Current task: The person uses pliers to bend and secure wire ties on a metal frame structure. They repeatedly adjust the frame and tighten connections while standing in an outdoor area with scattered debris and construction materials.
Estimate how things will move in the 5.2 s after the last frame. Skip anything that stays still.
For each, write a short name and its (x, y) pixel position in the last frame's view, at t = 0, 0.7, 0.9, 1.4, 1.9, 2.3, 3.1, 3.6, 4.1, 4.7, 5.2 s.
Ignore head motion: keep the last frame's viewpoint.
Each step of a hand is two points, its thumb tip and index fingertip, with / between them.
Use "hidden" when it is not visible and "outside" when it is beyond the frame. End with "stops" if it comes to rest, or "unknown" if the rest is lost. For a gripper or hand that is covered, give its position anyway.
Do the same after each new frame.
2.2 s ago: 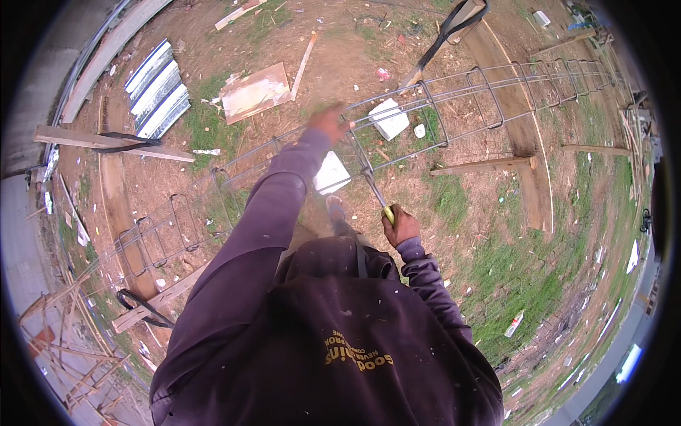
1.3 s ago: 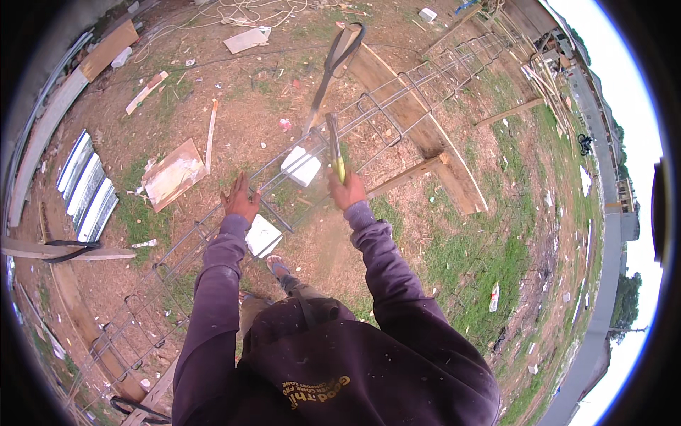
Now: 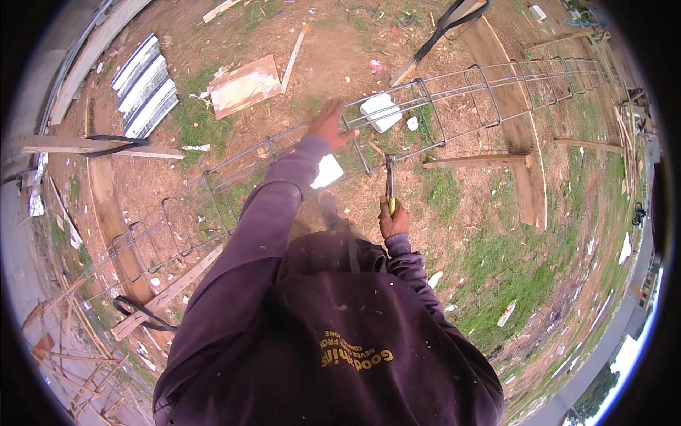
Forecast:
pliers with yellow-green handles: (390, 186) (303, 148) (269, 156) (228, 175) (227, 171) (230, 184) (237, 180) (229, 173) (185, 212) (209, 226) (208, 243)
thin strand of tie wire: hidden hidden hidden hidden hidden hidden (118, 305) (66, 353) (199, 339) (209, 369) (220, 381)
left hand: (356, 134)/(342, 98) (247, 243)/(226, 232) (251, 272)/(236, 268) (226, 304)/(220, 304) (127, 299)/(128, 301) (126, 293)/(127, 294) (115, 304)/(123, 300) (60, 366)/(59, 355) (193, 341)/(214, 343) (203, 373)/(224, 365) (218, 384)/(230, 379)
right hand: (383, 199)/(385, 206) (310, 174)/(319, 169) (279, 176)/(290, 167) (244, 187)/(258, 186) (239, 187)/(251, 187) (240, 203)/(254, 206) (247, 199)/(259, 201) (242, 194)/(251, 194) (179, 203)/(178, 197) (197, 219)/(201, 216) (197, 227)/(187, 211)

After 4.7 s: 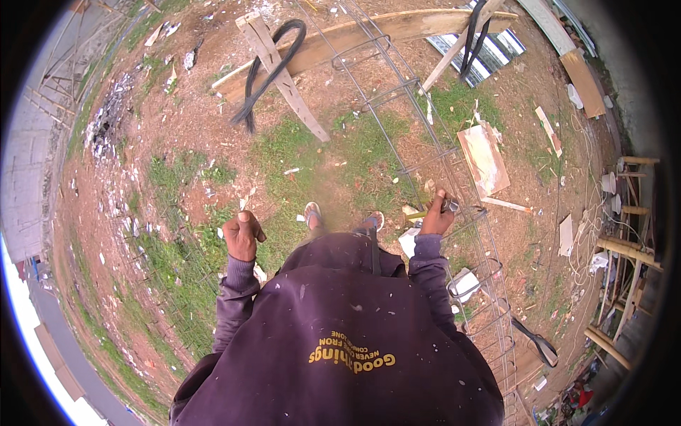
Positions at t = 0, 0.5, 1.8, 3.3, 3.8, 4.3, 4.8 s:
pliers with yellow-green handles: (436, 211) (421, 207) (416, 202) stops
thin strand of tie wire: (244, 215) (213, 219) (298, 194) (431, 270) (511, 184) (564, 193) (496, 325)
left hand: (239, 213)/(254, 234) (209, 218)/(222, 233) (293, 175)/(315, 170) (429, 264)/(430, 279) (513, 175)/(497, 194) (567, 189)/(549, 198) (520, 314)/(503, 322)
right hand: (439, 192)/(438, 193) (428, 188)/(451, 184) (295, 203)/(295, 221) (411, 356)/(403, 352) (428, 325)/(417, 324) (438, 340)/(419, 342) (471, 335)/(476, 330)

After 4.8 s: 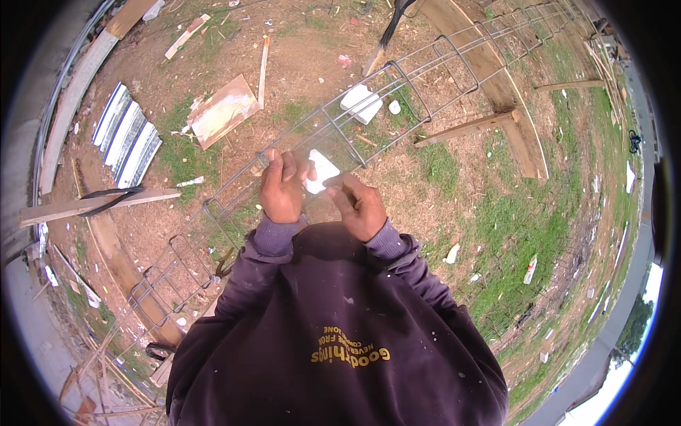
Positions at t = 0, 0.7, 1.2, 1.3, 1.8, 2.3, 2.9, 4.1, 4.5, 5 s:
thin strand of tie wire: (309, 176) (350, 124) (326, 128) (321, 125) (327, 110) (325, 110) (324, 108) (320, 102) (325, 113) (333, 97)
left hand: (276, 150)/(291, 180) (329, 147)/(323, 140) (321, 134)/(317, 131) (312, 127)/(305, 124) (321, 107)/(320, 104) (323, 109)/(320, 109) (321, 114)/(315, 114) (323, 110)/(315, 107) (323, 111)/(322, 109) (324, 100)/(321, 108)
right hand: (333, 204)/(328, 195) (377, 117)/(374, 112) (330, 123)/(338, 115) (326, 116)/(335, 112) (335, 117)/(339, 114) (330, 110)/(329, 103) (330, 104)/(332, 101) (318, 89)/(318, 83) (334, 110)/(334, 109) (344, 89)/(346, 84)

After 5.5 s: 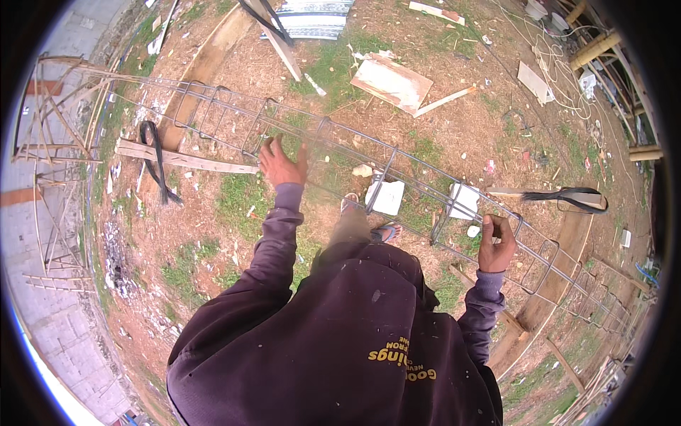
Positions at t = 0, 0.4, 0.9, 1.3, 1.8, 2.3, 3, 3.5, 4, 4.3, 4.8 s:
pliers with yellow-green handles: (268, 161) (258, 160) (476, 167) (500, 183) (497, 175) (500, 175) (496, 219) (503, 185) (504, 209) (507, 181) (511, 172)
left hand: (310, 149)/(290, 138) (256, 155)/(245, 157) (448, 155)/(441, 133) (460, 196)/(459, 183) (455, 191)/(461, 182) (457, 191)/(463, 184) (459, 192)/(462, 187) (460, 189)/(461, 184) stops
right hand: (485, 217)/(487, 217) (346, 230)/(354, 208) (484, 186)/(469, 169) (514, 188)/(496, 180) (512, 171)/(492, 173) (509, 175)/(495, 177) (490, 234)/(495, 227) (511, 186)/(508, 172) (498, 223)/(507, 219) (515, 188)/(508, 165) (501, 167)/(514, 161)

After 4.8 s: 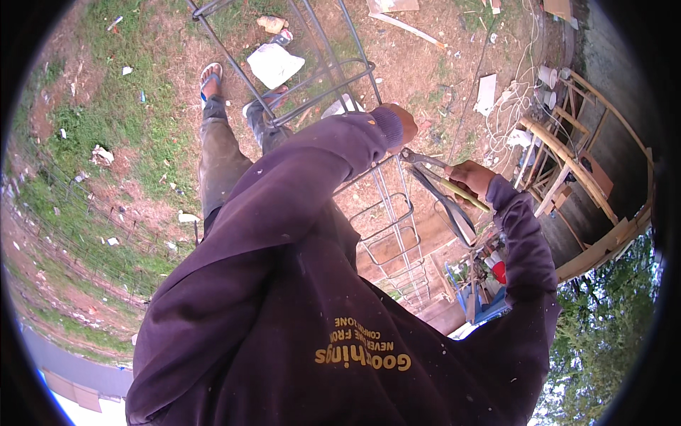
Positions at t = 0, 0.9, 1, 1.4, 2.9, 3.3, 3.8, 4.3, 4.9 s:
pliers with yellow-green handles: (441, 174) (440, 166) (439, 166) (439, 180) (436, 162) (432, 178) (436, 182) (418, 155) (394, 200)
left hand: (390, 145)/(390, 138) (391, 147)/(391, 138) (390, 147)/(390, 138) (389, 146)/(388, 137) (387, 148)/(388, 138) (387, 143)/(387, 137) (389, 147)/(392, 138) (406, 154)/(406, 153) (241, 104)/(238, 85)
right hand: (444, 172)/(457, 176) (458, 185)/(460, 155) (460, 183)/(460, 152) (442, 195)/(454, 197) (458, 180)/(459, 151) (439, 204)/(453, 186) (445, 204)/(453, 206) (412, 181)/(412, 150) (377, 217)/(403, 203)

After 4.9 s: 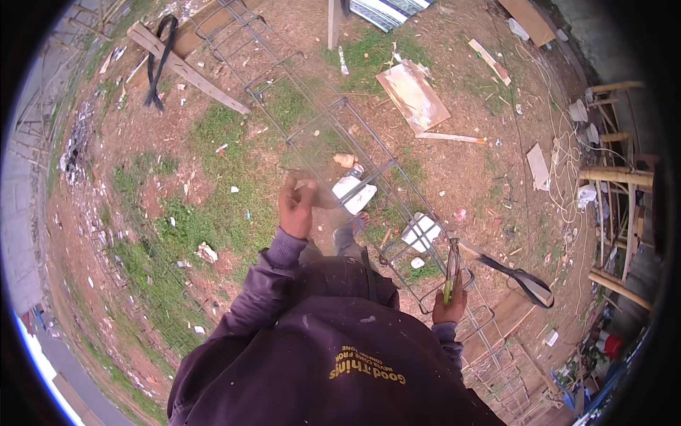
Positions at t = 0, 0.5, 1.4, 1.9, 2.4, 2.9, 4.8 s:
pliers with yellow-green handles: (452, 271) (438, 285) stops
thin strand of tie wire: (301, 179) (321, 187) (349, 178) (385, 153) (394, 166) stops
left hand: (315, 182)/(314, 174) (317, 187)/(319, 182) (344, 157)/(330, 171) (373, 154)/(385, 141) (396, 160)/(399, 161) (391, 159)/(395, 160) (380, 171)/(392, 165)
right hand: (442, 293)/(461, 272) (391, 265)/(405, 257) (359, 205)/(359, 198) (389, 163)/(394, 169) (379, 173)/(389, 177) (408, 172)/(412, 173) (387, 161)/(392, 156)

